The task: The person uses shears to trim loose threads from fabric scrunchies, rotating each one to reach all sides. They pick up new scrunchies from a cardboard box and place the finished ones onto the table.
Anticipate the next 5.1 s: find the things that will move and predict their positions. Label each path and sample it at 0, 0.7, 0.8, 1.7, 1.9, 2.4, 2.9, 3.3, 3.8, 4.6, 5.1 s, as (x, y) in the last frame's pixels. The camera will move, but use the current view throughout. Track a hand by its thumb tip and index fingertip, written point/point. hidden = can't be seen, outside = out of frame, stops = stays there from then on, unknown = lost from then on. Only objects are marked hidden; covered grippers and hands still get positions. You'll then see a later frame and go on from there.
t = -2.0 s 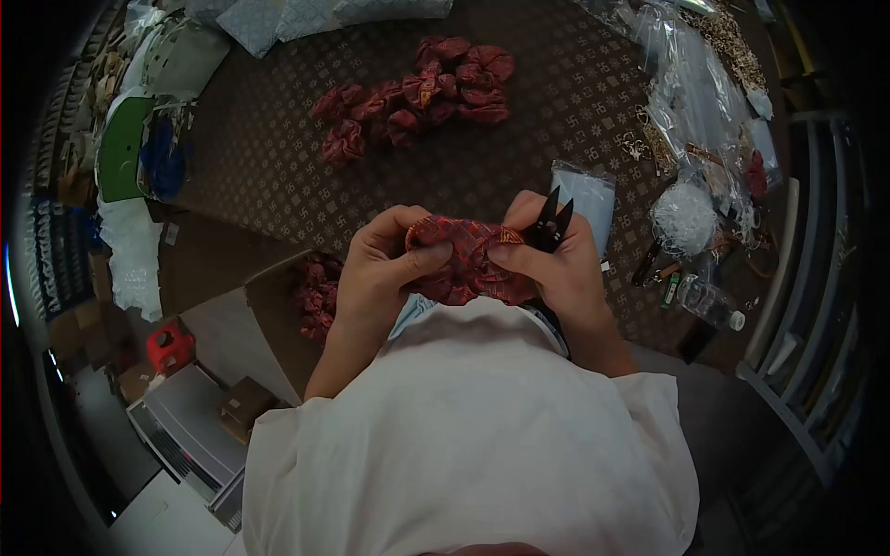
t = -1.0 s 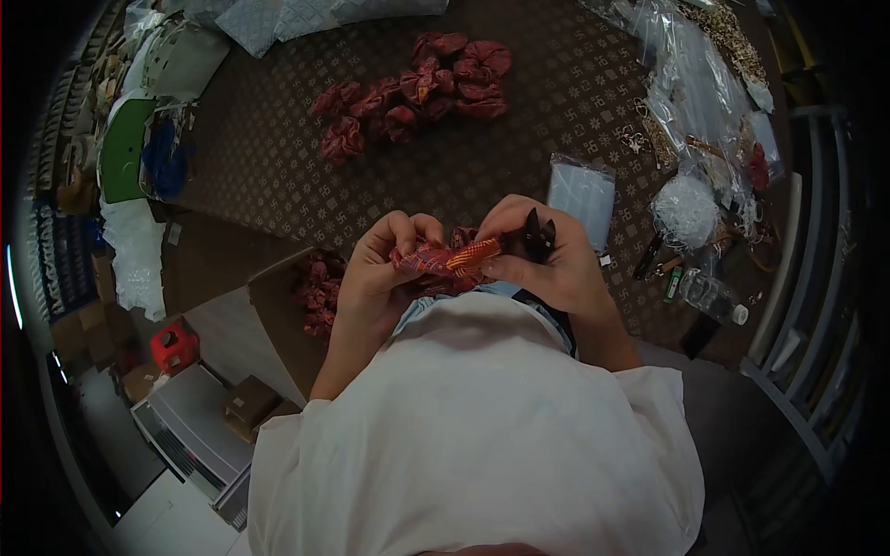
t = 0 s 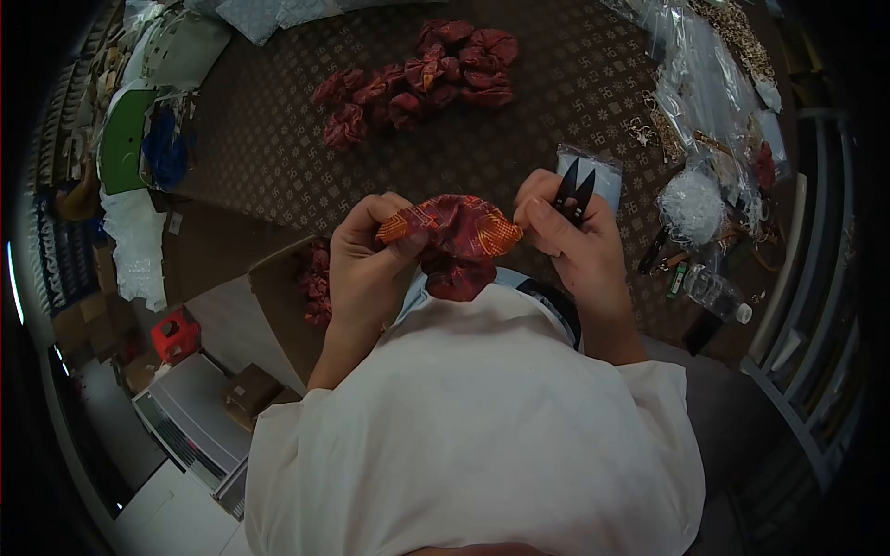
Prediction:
black thread shears: (573, 195) (565, 203) (564, 212) (568, 225) (558, 230) (561, 243) (554, 245) (571, 249) (503, 260) (524, 240) (536, 228)
red and orange patterned scrunchie: (453, 239) (463, 235) (472, 240) (475, 246) (478, 239) (467, 241) (459, 274) (458, 281) (449, 279) (448, 278) (458, 272)
left hand: (429, 237)/(414, 238) (402, 208)/(409, 191) (409, 210)/(416, 186) (455, 265)/(448, 250) (474, 256)/(467, 231) (450, 248)/(434, 215) (471, 278)/(475, 239) (462, 278)/(466, 263) (467, 273)/(465, 259) stops
right hand: (529, 212)/(525, 228) (511, 235)/(505, 212) (515, 234)/(509, 215) (506, 264)/(510, 237) (500, 262)/(508, 233) (500, 266)/(509, 225) (504, 270)/(512, 255) (520, 264)/(522, 240) (509, 283)/(504, 224) unknown

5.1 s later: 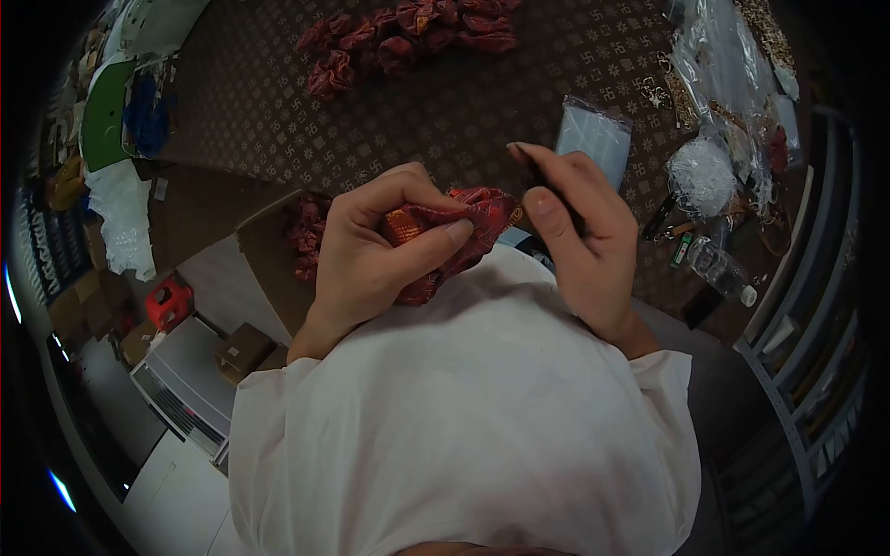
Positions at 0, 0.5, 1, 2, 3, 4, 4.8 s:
black thread shears: (545, 185) (534, 237) (549, 222) (504, 224) (499, 243) (498, 232) (549, 221)
red and orange patterned scrunchie: (451, 234) (455, 216) (457, 238) (449, 234) (450, 252) (452, 250) (465, 237)
left hand: (461, 234)/(461, 216) (464, 255)/(474, 226) (471, 260)/(470, 232) (460, 243)/(473, 222) (468, 262)/(479, 239) (471, 255)/(483, 230) (470, 248)/(483, 231)
right hand: (515, 205)/(514, 155) (510, 243)/(494, 208) (501, 218)/(505, 220) (511, 248)/(506, 197) (514, 263)/(503, 221) (512, 255)/(505, 214) (510, 234)/(510, 200)

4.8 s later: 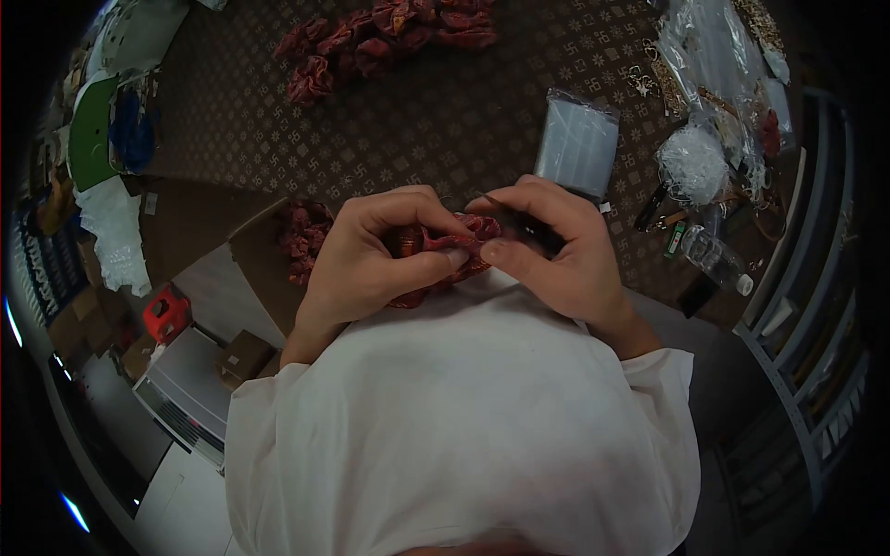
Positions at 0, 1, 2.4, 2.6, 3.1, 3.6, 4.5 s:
black thread shears: (531, 227) (546, 224) (450, 237) (502, 198) (497, 126) (476, 55) (461, 150)
red and orange patterned scrunchie: (445, 247) (450, 252) (422, 269) (432, 259) hidden hidden hidden
red patterned scrunchie: (467, 35) (467, 35) (467, 35) (467, 35) (467, 35) (467, 35) (468, 178)
left hand: (452, 258)/(463, 240) (467, 277)/(468, 258) (445, 255)/(444, 240) (443, 253)/(442, 236) (324, 229)/(324, 229) (332, 198)/(329, 190) (410, 221)/(382, 172)
right hand: (491, 243)/(490, 207) (506, 217)/(512, 189) (476, 251)/(458, 215) (487, 222)/(481, 175) (471, 131)/(469, 128) (479, 60)/(476, 47) (448, 165)/(447, 170)

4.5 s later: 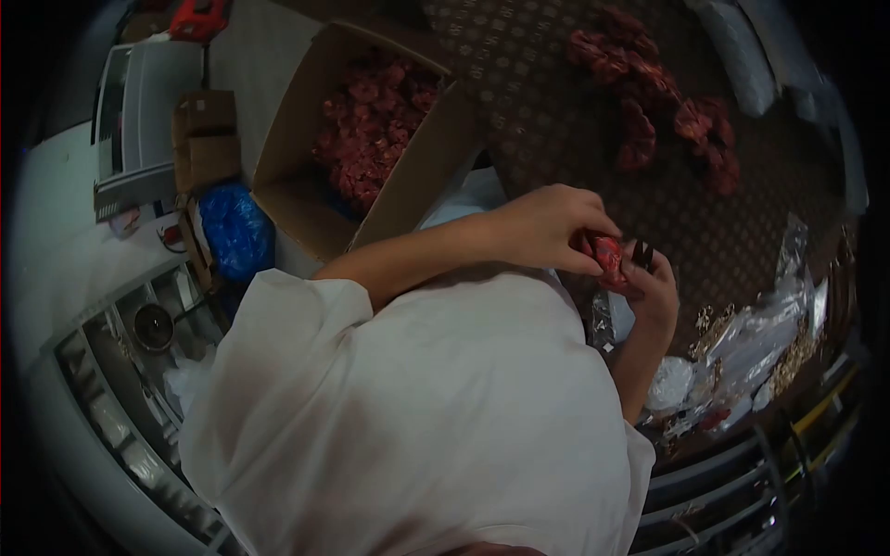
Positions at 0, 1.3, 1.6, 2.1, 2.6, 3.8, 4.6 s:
black thread shears: (642, 257) (680, 299) (686, 284) (674, 261) (707, 239) (676, 229) (715, 208)
red patterned scrunchie: (608, 260) (597, 250) (588, 233) (578, 217) (592, 204) (613, 187) (600, 195)
left hand: (593, 261)/(626, 221) (580, 251)/(587, 217) (571, 245)/(584, 222) (589, 211)/(603, 197) (618, 152)/(628, 149) (648, 143)/(661, 122) (636, 166)/(638, 164)
right hand: (627, 252)/(618, 249) (643, 300)/(645, 275) (665, 258)/(669, 234) (623, 237)/(634, 227) (657, 211)/(663, 208) (632, 209)/(652, 182) (688, 193)/(681, 190)

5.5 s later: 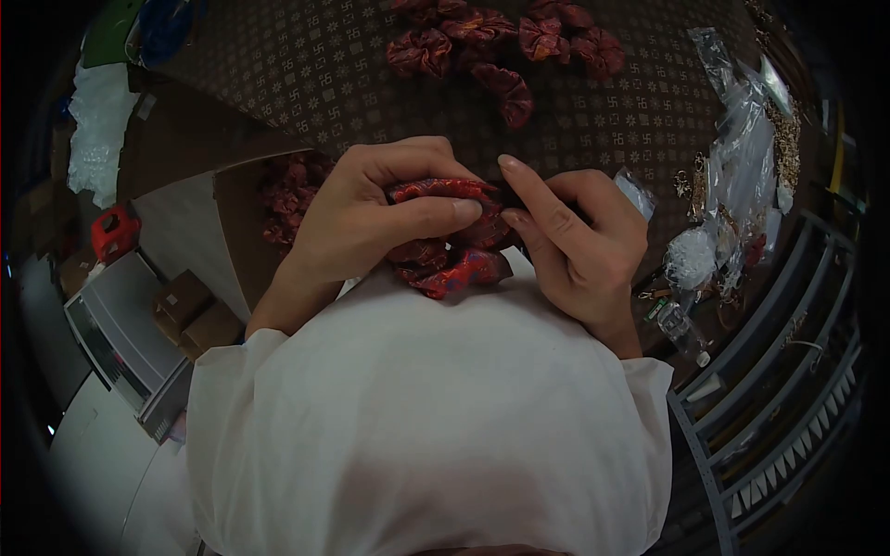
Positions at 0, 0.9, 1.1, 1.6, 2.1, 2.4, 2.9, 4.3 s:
black thread shears: (509, 196) (504, 199) (506, 202) (506, 205) (571, 172) (564, 189) (582, 205) (553, 142)
red patterned scrunchie: (452, 236) (456, 241) (459, 242) (462, 245) (475, 238) (477, 242) (487, 249) hidden
red patterned scrunchie: (506, 93) (506, 93) (506, 93) (506, 93) (506, 93) (506, 93) (506, 93) (503, 151)
left hand: (471, 214)/(479, 200) (474, 220)/(486, 205) (475, 221)/(490, 205) (475, 222)/(494, 205) (475, 220)/(492, 199) (464, 195)/(469, 185) (480, 246)/(493, 215) (463, 129)/(456, 88)
right hand: (507, 218)/(509, 163) (510, 220)/(512, 174) (510, 225)/(514, 178) (512, 226)/(518, 185) (541, 202)/(548, 125) (521, 229)/(519, 158) (527, 240)/(538, 177) (536, 150)/(518, 143)

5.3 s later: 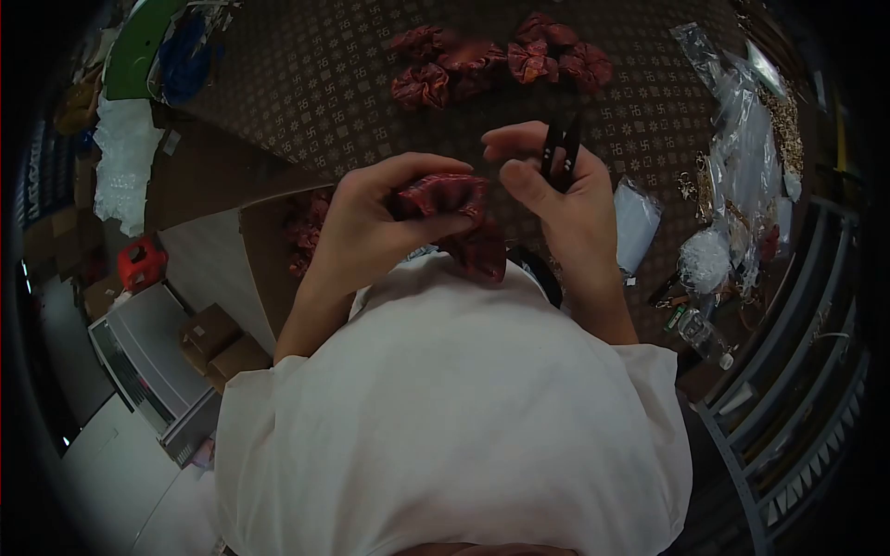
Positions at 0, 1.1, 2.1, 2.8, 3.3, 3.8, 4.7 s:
black thread shears: (559, 156) (545, 190) (527, 192) (535, 200) (471, 206) (467, 216) (528, 213)
red patterned scrunchie: (453, 218) (442, 213) (451, 225) (456, 234) (448, 240) (447, 254) (457, 250)
left hand: (467, 228)/(467, 169) (432, 209)/(426, 187) (465, 252)/(464, 175) (433, 210)/(440, 186) (433, 205)/(450, 204) (436, 221)/(449, 228) (447, 226)/(462, 222)
right hand: (488, 183)/(489, 155) (515, 220)/(495, 176) (469, 221)/(461, 198) (492, 222)/(484, 215) (482, 235)/(477, 181) (482, 234)/(470, 191) (482, 231)/(487, 163)

